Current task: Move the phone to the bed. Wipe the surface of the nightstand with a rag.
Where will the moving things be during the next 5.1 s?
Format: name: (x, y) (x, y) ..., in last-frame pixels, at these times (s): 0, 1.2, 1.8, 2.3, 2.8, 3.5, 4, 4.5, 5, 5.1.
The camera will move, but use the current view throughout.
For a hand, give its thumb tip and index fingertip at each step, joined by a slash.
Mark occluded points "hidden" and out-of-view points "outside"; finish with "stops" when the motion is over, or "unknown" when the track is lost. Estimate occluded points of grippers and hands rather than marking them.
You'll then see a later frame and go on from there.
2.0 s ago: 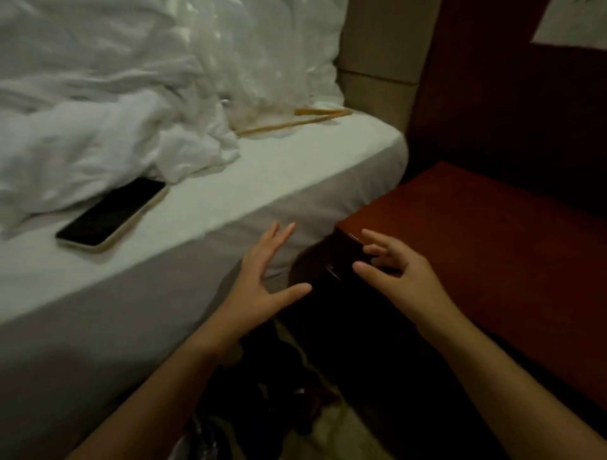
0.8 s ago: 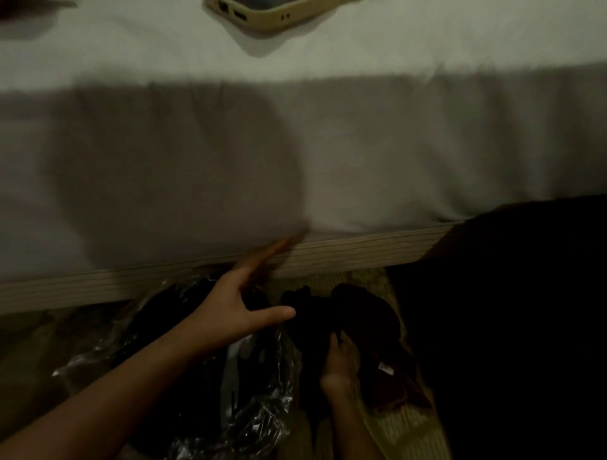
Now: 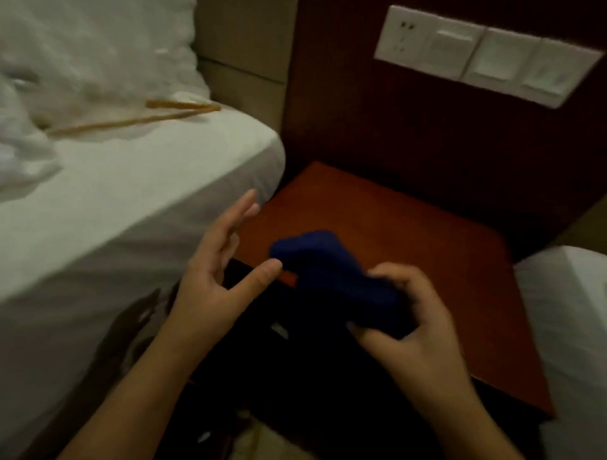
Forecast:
blue rag: (341, 289) (342, 278) (503, 352) (472, 282) (358, 217) (349, 270) (361, 229) (485, 292) (471, 333) (458, 327)
left hand: (282, 262)/(256, 195) (262, 239)/(253, 197) (298, 231)/(273, 194) (302, 236)/(279, 198) (303, 236)/(281, 194) (303, 234)/(276, 190) (299, 237)/(278, 203) (299, 237)/(277, 200) (330, 270)/(313, 226) (374, 316)/(361, 257)
right hand: (338, 335)/(358, 290) (368, 267)/(359, 239) (518, 330)/(517, 287) (471, 235)/(475, 217) (338, 179)/(334, 162) (285, 252)/(270, 236) (358, 193)/(352, 178) (499, 262)/(499, 244) (485, 325)/(488, 300) (464, 328)/(467, 299)

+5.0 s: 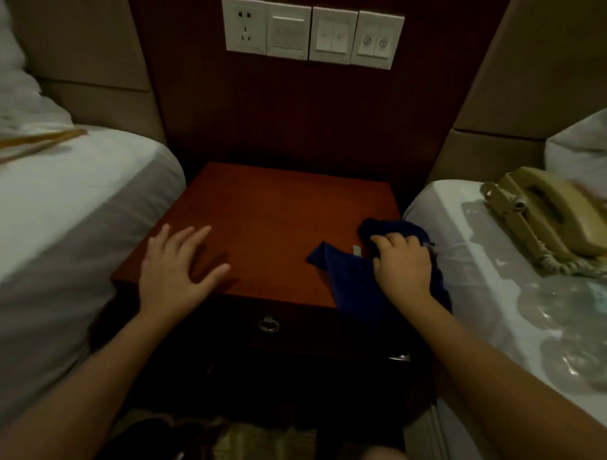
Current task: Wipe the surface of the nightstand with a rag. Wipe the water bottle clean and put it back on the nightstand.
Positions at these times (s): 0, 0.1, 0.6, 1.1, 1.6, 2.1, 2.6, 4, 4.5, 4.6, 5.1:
blue rag: (375, 275) (362, 274) (325, 270) (249, 308) (156, 441) outside outside hidden hidden hidden hidden
brown rag: hidden hidden hidden hidden hidden outside outside (223, 322) (383, 317) (423, 318) (483, 344)
clear water bottle with white cap: (583, 359) (583, 359) (583, 359) (583, 359) (583, 359) (583, 359) (583, 359) (583, 359) (583, 359) (583, 359) outside
left hand: (228, 262)/(207, 226) (269, 290)/(251, 242) (276, 310)/(276, 261) (226, 322)/(239, 298) (133, 419)/(138, 403) outside outside (243, 340)/(215, 289) (409, 309)/(392, 252) (454, 310)/(436, 255) (521, 331)/(510, 279)
right hand: (381, 265)/(379, 244) (364, 273)/(361, 249) (302, 303)/(287, 276) (238, 353)/(240, 314) outside/(161, 400) outside outside (223, 338)/(225, 288) (428, 306)/(460, 239) (509, 321)/(544, 254) outside/(606, 309)

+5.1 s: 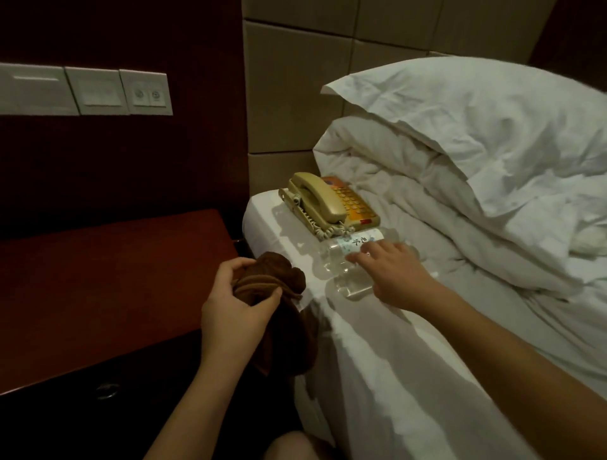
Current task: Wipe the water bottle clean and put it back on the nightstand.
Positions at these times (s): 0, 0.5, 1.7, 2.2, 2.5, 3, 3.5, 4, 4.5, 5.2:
brown rag: (275, 308) (248, 308) (114, 372) (180, 334) (231, 287) (196, 249) (190, 275) (190, 276) (148, 265) (120, 308)
clear water bottle with white cap: (379, 273) (350, 274) (163, 256) (150, 260) (150, 260) (155, 269) (151, 255) (137, 267) (118, 264) (71, 274)
left hand: (282, 288)/(260, 258) (253, 286)/(229, 256) (112, 349)/(72, 326) (174, 319)/(141, 289) (183, 304)/(151, 277) (166, 233)/(151, 207) (162, 255)/(141, 207) (146, 232)/(124, 213) (105, 213)/(125, 210) (71, 233)/(54, 216)
right hand: (371, 281)/(345, 252) (351, 304)/(327, 257) (187, 290)/(136, 300) (176, 326)/(162, 288) (226, 264)/(217, 245) (174, 222)/(188, 189) (164, 284)/(186, 236) (175, 274)/(191, 234) (128, 281)/(122, 244) (112, 328)/(126, 280)

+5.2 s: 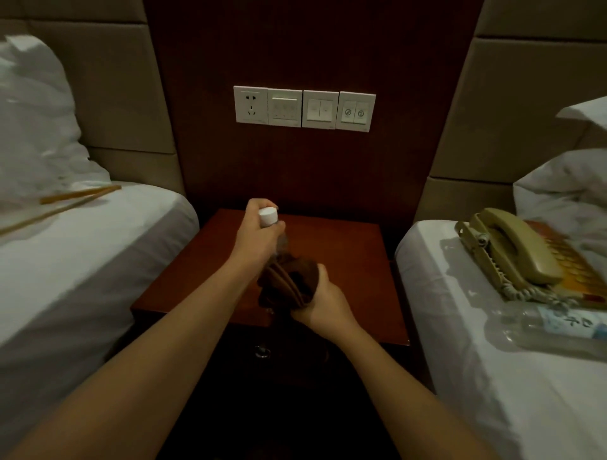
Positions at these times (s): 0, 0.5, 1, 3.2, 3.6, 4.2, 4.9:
brown rag: (288, 289) (336, 293) (335, 285) hidden hidden (355, 309) (333, 235)
clear water bottle with white cap: (272, 251) (297, 244) (346, 210) (354, 195) stops
clear water bottle with white cap: (561, 328) (561, 328) hidden (576, 334) (558, 311) (335, 234) (297, 250)
left hand: (281, 220)/(276, 204) (309, 207)/(303, 194) (362, 181)/(357, 171) (570, 352)/(561, 295) (546, 337)/(519, 287) (350, 269)/(319, 234) (311, 280)/(288, 259)
right hand: (283, 305)/(301, 268) (323, 295)/(337, 248) (318, 276)/(328, 240) unknown

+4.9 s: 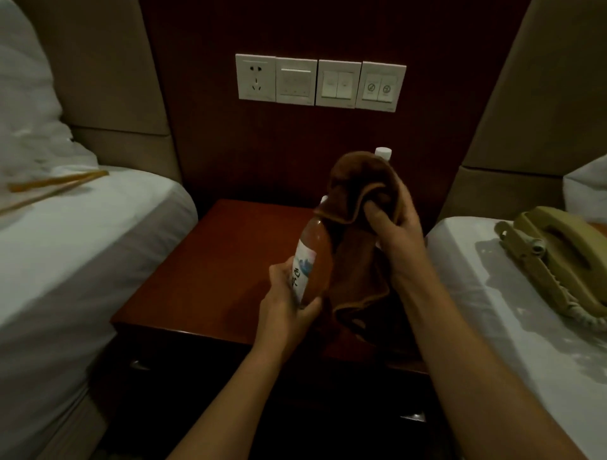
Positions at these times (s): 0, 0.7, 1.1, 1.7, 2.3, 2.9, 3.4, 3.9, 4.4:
brown rag: (360, 242) (324, 294) (326, 289) (292, 278) (325, 307) (346, 306) (346, 294) (343, 289) (345, 285)
clear water bottle with white cap: (311, 256) (288, 256) (281, 261) (270, 250) (250, 256) (304, 208) (335, 185) stops
left hand: (328, 293)/(300, 266) (299, 299)/(279, 254) (310, 202)/(288, 178) (289, 218)/(277, 207) (267, 220)/(257, 202) (326, 225)/(294, 188) (350, 199)/(329, 170) (336, 202)/(308, 178) (285, 273)/(285, 251)
right hand: (356, 204)/(376, 166) (310, 290)/(313, 257) (319, 274)/(333, 247) (274, 276)/(294, 232) (324, 286)/(305, 254) (339, 288)/(338, 253) (345, 277)/(336, 249) (341, 270)/(335, 243) (340, 267)/(343, 241)

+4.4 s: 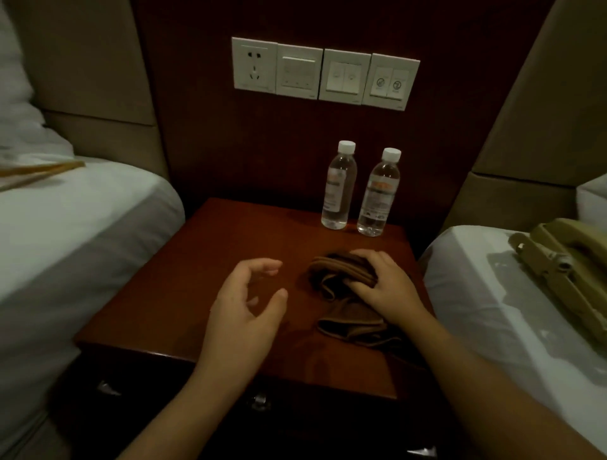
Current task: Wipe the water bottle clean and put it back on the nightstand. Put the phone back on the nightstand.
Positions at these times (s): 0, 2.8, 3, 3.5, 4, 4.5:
beige corded telephone: (566, 275) (566, 275) (566, 275) (598, 282) (600, 280) (591, 281)
left hand: (287, 289)/(287, 263) (334, 355)/(338, 252) (560, 305)/(532, 228) outside/(581, 255) outside/(558, 249) outside/(552, 253)
right hand: (344, 279)/(348, 250) (334, 373)/(379, 288) (548, 307)/(605, 245) outside outside outside

